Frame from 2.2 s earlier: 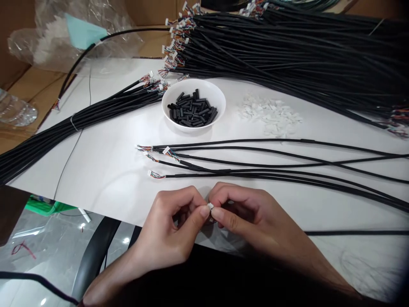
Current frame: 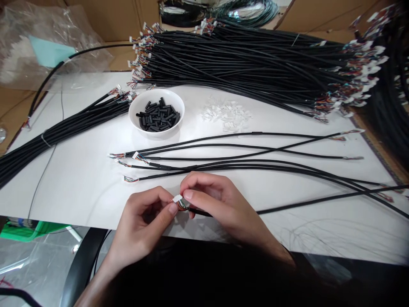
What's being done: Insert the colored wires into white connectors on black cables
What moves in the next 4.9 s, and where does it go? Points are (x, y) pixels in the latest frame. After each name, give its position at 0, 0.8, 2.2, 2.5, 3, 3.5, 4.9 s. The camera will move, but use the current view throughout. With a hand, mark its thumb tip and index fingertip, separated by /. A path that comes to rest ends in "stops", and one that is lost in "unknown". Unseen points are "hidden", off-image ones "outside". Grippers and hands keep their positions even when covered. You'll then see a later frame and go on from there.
black cable with colored wires and white connector: (288, 206) (278, 208) (276, 206) (273, 203) (274, 204) (278, 202) (284, 210)
left hand: (181, 201)/(177, 217) (180, 199)/(172, 217) (170, 197)/(169, 194) (171, 196)/(170, 193) (166, 193)/(167, 190) (174, 196)/(167, 212) (179, 198)/(176, 213)
right hand: (180, 191)/(184, 202) (171, 218)/(178, 206) (177, 201)/(177, 210) (181, 205)/(175, 205) (177, 202)/(177, 209) (179, 201)/(177, 209) (175, 211)/(185, 217)

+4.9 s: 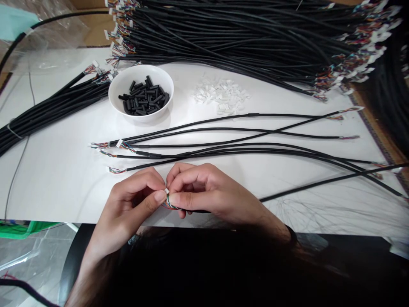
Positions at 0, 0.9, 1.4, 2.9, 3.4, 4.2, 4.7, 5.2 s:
left hand: (169, 188)/(166, 203) (164, 186)/(167, 202) (167, 187)/(167, 204) (161, 185)/(167, 195) (167, 186)/(167, 197) (163, 188)/(158, 204) (160, 184)/(155, 200) (162, 180)/(156, 197)
right hand: (163, 201)/(175, 208) (162, 194)/(171, 204) (160, 201)/(174, 204) (166, 182)/(176, 194) (159, 199)/(172, 197) (156, 203)/(165, 203) (157, 206)/(170, 210) (161, 203)/(171, 209)

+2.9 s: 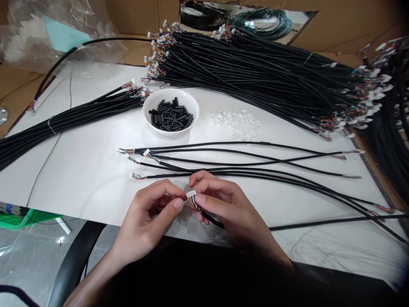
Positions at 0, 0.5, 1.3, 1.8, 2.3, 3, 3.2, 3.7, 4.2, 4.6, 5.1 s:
left hand: (185, 196)/(186, 207) (189, 198)/(186, 209) (186, 200)/(178, 214) (183, 195)/(174, 210) (185, 192)/(176, 207) (185, 191)/(175, 209) (185, 190)/(175, 208) (184, 192)/(175, 209) (184, 193)/(176, 210) (185, 192)/(175, 210) (187, 193)/(181, 210)
right hand: (192, 195)/(196, 206) (183, 209)/(191, 209) (182, 213)/(187, 214) (181, 215)/(191, 221) (183, 213)/(192, 221) (183, 211)/(192, 218) (184, 212)/(191, 219) (184, 215)/(192, 219) (184, 213)/(191, 216) (184, 215)/(191, 219) (182, 217)/(191, 220)

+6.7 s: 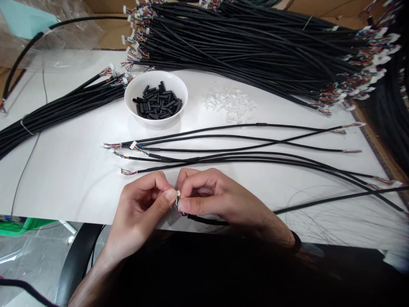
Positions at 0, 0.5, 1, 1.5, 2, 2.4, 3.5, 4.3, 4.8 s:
black cable with colored wires and white connector: (297, 207) (297, 207) (289, 208) (283, 207) (282, 207) (283, 207) (283, 215) (285, 214) (287, 215)
left hand: (179, 186)/(168, 204) (180, 191)/(169, 208) (173, 185)/(168, 201) (175, 181)/(170, 198) (178, 184)/(172, 201) (174, 183)/(173, 201) (177, 193)/(176, 205) (179, 197)/(173, 191) (177, 195)/(171, 188)
right hand: (173, 210)/(186, 212) (174, 212)/(189, 216) (169, 205)/(178, 202) (176, 189)/(177, 198) (175, 190)/(178, 198) (175, 192)/(178, 197) (175, 193)/(178, 202) (172, 209)/(178, 207) (173, 208)/(177, 207)

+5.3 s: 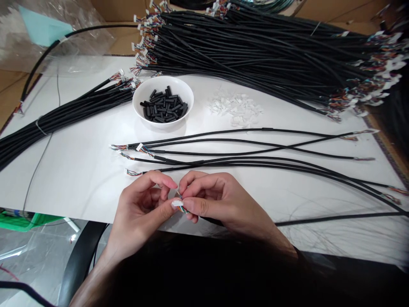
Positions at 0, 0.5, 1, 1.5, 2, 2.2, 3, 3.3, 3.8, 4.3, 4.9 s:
black cable with colored wires and white connector: (295, 222) (296, 222) (293, 221) (286, 218) (285, 217) (285, 217) (289, 217) (294, 221) (306, 220) (344, 220) (357, 251)
left hand: (181, 198)/(174, 190) (173, 189)/(173, 187) (185, 191)/(179, 199) (173, 183)/(163, 201) (173, 183)/(163, 204) (174, 183)/(164, 202) (177, 187)/(168, 205) (175, 186)/(166, 203) (165, 182)/(162, 200) (179, 192)/(174, 195) (167, 192)/(161, 194)
right hand: (179, 208)/(184, 209) (178, 199)/(182, 207) (178, 195)/(180, 206) (181, 196)/(178, 203) (182, 193)/(178, 203) (182, 193)/(179, 201) (183, 194)/(179, 204) (180, 195)/(179, 204) (184, 199)/(180, 203) (188, 198)/(186, 205) (220, 209)/(214, 212)

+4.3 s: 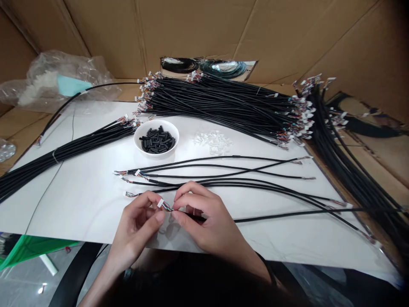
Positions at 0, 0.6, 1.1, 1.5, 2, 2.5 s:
black cable with colored wires and white connector: (265, 217) (281, 241) (313, 273) (274, 223) (236, 194) (246, 198)
left hand: (168, 206)/(164, 211) (159, 206)/(154, 210) (138, 218)/(135, 221) (128, 218)/(127, 201) outside/(29, 256) (98, 210)/(105, 207)
right hand: (175, 212)/(173, 218) (200, 221)/(197, 225) (253, 246)/(241, 241) (229, 202)/(223, 202) (207, 190)/(202, 181) (211, 203)/(211, 185)

